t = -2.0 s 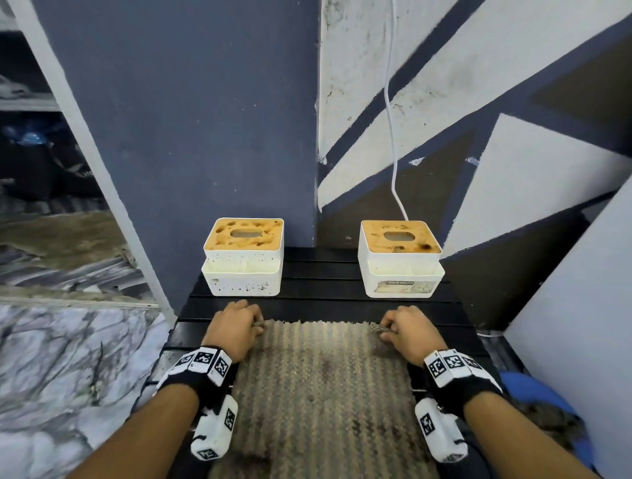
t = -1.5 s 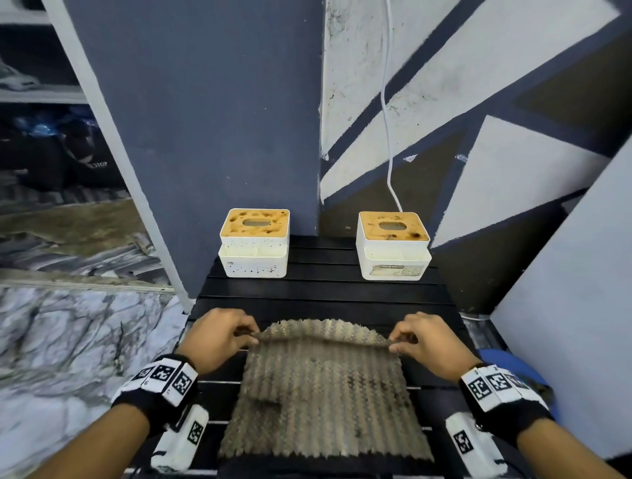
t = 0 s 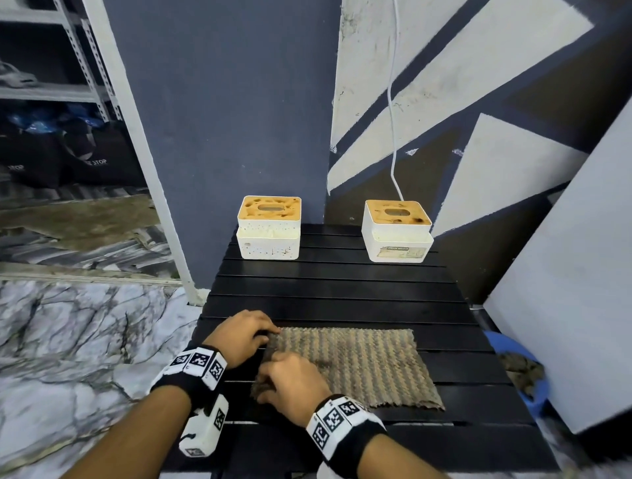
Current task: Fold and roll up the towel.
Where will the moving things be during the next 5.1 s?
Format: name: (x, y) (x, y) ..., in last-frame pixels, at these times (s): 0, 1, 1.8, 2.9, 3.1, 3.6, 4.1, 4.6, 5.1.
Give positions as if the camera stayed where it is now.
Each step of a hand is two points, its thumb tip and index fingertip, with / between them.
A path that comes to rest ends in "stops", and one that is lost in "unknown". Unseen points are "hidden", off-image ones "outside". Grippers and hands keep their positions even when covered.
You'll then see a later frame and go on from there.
brown ribbed towel: (348, 366) (377, 363) (382, 369) (384, 361) (386, 371) (382, 373) (399, 371) (352, 367) (386, 376)
left hand: (266, 338)/(279, 330) (373, 315)/(381, 311) (359, 334)/(358, 329) (356, 330)/(362, 321) (361, 360)/(369, 355) (341, 386)/(369, 389) (332, 367)/(352, 362) (344, 375)/(359, 359) (398, 354)/(401, 349)
right hand: (261, 393)/(262, 377) (415, 375)/(419, 367) (408, 334)/(417, 328) (419, 337)/(414, 323) (431, 359)/(415, 357) (439, 388)/(414, 382) (343, 389)/(355, 356) (371, 383)/(374, 378) (412, 372)/(417, 374)

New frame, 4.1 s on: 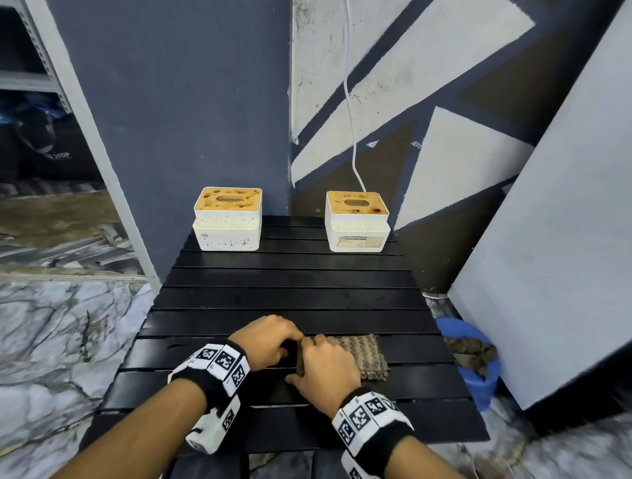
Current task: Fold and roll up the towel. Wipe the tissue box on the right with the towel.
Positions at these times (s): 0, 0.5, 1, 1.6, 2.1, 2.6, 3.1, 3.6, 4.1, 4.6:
brown ribbed towel: (354, 356) (308, 354) (342, 361) (339, 361) (346, 347) (380, 371) (380, 371) hidden hidden hidden
white tissue box with wooden lid: (357, 221) (357, 221) (357, 221) (357, 221) (357, 221) (357, 221) (357, 221) (358, 219) (340, 235) (309, 270)
left hand: (282, 352)/(302, 347) (291, 359)/(306, 343) (344, 337)/(349, 332) (331, 321)/(330, 319) (262, 337)/(264, 332) (281, 306)/(284, 288) (334, 239)/(323, 209) (346, 238)/(335, 210) (320, 252)/(318, 228) (285, 294)/(282, 270)
right hand: (288, 372)/(303, 340) (312, 364)/(315, 360) (354, 353)/(360, 355) (349, 343)/(349, 320) (332, 364)/(323, 341) (359, 323)/(367, 296) (379, 235)/(394, 215) (373, 233)/(382, 208) (357, 250)/(371, 221) (329, 291)/(345, 256)

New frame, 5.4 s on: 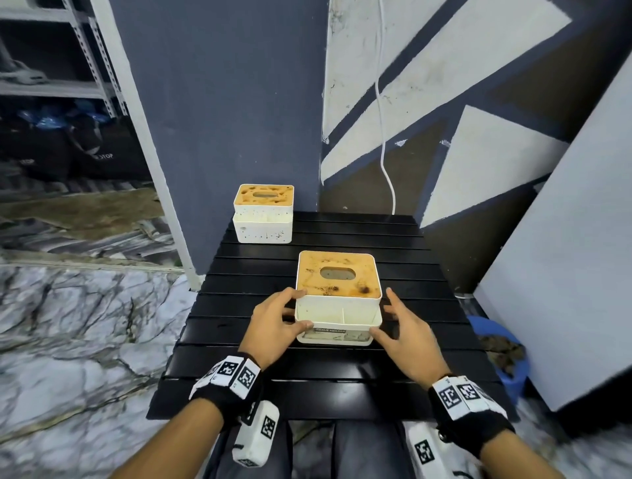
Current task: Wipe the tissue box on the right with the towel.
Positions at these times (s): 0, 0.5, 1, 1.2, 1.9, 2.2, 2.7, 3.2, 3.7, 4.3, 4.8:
brown ribbed towel: hidden (402, 341) (383, 260) (355, 284) (357, 293) (354, 265) (355, 269) (357, 281) (360, 288) (359, 263) (347, 284)
white tissue box with wooden lid: (338, 297) (338, 298) (337, 296) (334, 297) (337, 297) (338, 296) (339, 297) (338, 297) (339, 298) (333, 294) (322, 295)
left hand: (311, 324)/(307, 295) (312, 325)/(307, 294) (312, 268)/(294, 246) (320, 262)/(297, 245) (321, 268)/(296, 247) (321, 269)/(303, 249) (321, 269)/(307, 250) (322, 270)/(302, 250) (323, 271)/(305, 253) (320, 259)/(288, 241) (318, 267)/(278, 260)
right hand: (370, 326)/(388, 285) (401, 352)/(397, 322) (375, 266)/(380, 242) (351, 290)/(355, 263) (355, 291)/(356, 267) (356, 265)/(356, 245) (356, 267)/(357, 246) (358, 278)/(358, 258) (360, 287)/(361, 263) (359, 261)/(365, 244) (346, 283)/(348, 262)

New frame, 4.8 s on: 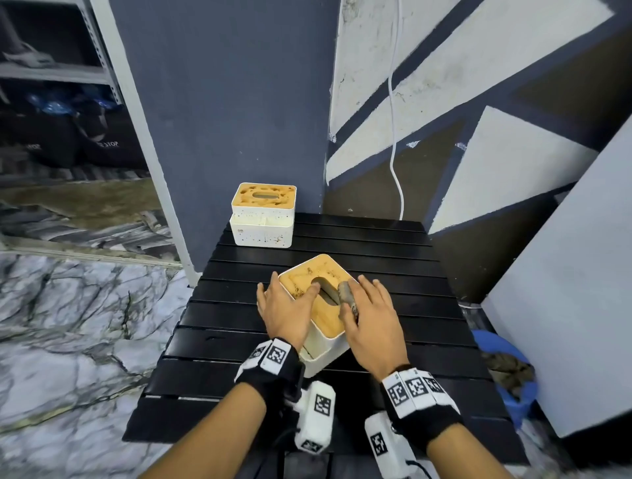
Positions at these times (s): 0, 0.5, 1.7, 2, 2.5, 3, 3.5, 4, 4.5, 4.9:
brown ribbed towel: (347, 296) (340, 311) (347, 277) (350, 293) (351, 301) (344, 269) (346, 268) (366, 278) (356, 312) (347, 276)
white tissue box with wooden lid: (318, 312) (326, 310) (329, 308) (329, 309) (330, 309) (331, 309) (333, 312) (326, 311) stops
left hand: (316, 281)/(274, 270) (325, 287)/(291, 261) (327, 287)/(305, 261) (328, 288)/(308, 266) (329, 288)/(304, 260) (328, 288)/(302, 258) (329, 292)/(305, 259) (320, 297)/(282, 262) (314, 291)/(287, 263) (314, 292)/(298, 262)
right hand: (345, 302)/(348, 278) (339, 319)/(343, 288) (347, 285)/(350, 262) (349, 299)/(351, 274) (349, 308)/(351, 279) (344, 276)/(349, 254) (344, 274)/(349, 252) (360, 282)/(375, 263) (351, 319)/(357, 289) (347, 283)/(351, 261)

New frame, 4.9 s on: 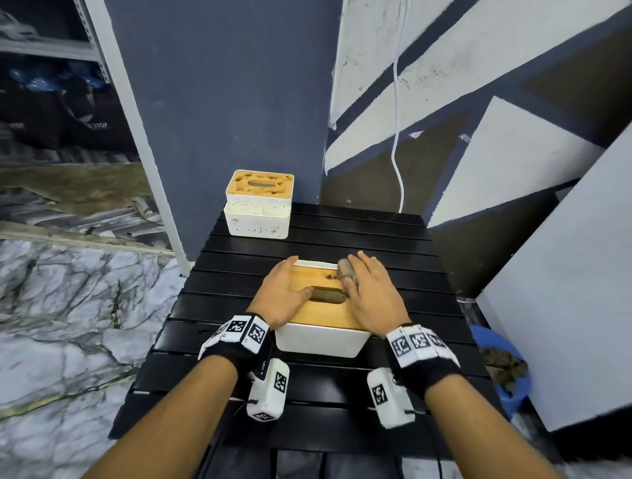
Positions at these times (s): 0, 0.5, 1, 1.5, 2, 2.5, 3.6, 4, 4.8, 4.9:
brown ribbed towel: (347, 271) (346, 281) (348, 301) (347, 303) (353, 282) (346, 315) (333, 267) (343, 300) (339, 264) (332, 261)
white tissue box with wooden lid: (323, 308) (320, 308) (323, 309) (322, 309) (322, 313) (323, 321) (330, 318) stops
left hand: (312, 286)/(295, 255) (311, 285)/(295, 255) (312, 286)/(296, 257) (313, 287)/(294, 256) (316, 279)/(294, 236) (315, 286)/(274, 264) (321, 284)/(301, 254) stops
right hand: (346, 278)/(350, 256) (346, 287)/(349, 263) (346, 308)/(349, 279) (346, 310)/(348, 280) (351, 288)/(356, 263) (343, 321)/(344, 288) (336, 274)/(339, 252) (343, 309)/(342, 280) (339, 268)/(346, 252) (333, 265)/(339, 249)

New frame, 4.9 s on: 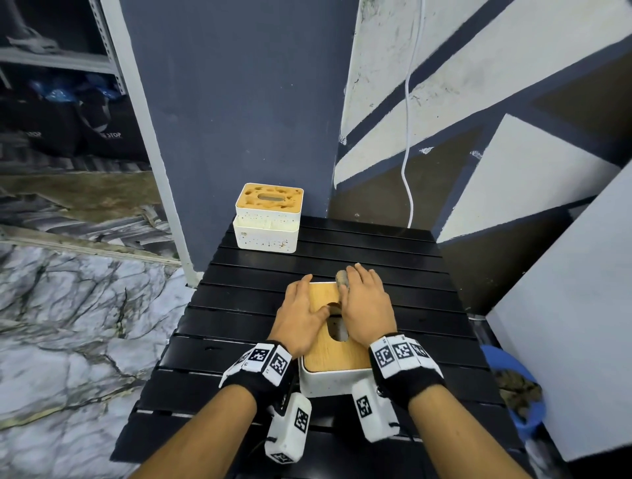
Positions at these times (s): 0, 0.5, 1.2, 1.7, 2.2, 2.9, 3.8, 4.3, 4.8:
brown ribbed towel: (342, 279) (340, 283) (367, 293) (358, 283) (403, 270) (351, 272) (338, 294) (333, 257) (329, 266)
white tissue box with wooden lid: (337, 338) (338, 339) (343, 342) (337, 338) (330, 309) (328, 310) (318, 309) stops
left hand: (328, 302)/(309, 271) (332, 303)/(313, 271) (336, 304)/(339, 293) (348, 304)/(325, 270) (322, 265)/(309, 241) (312, 259)/(315, 242) (298, 260)/(306, 246) stops
right hand: (343, 283)/(348, 267) (342, 286)/(345, 268) (369, 276)/(358, 268) (354, 285)/(353, 266) (396, 268)/(397, 246) (350, 274)/(355, 252) (337, 297)/(340, 267) (331, 259)/(336, 239) (327, 267)/(331, 246)

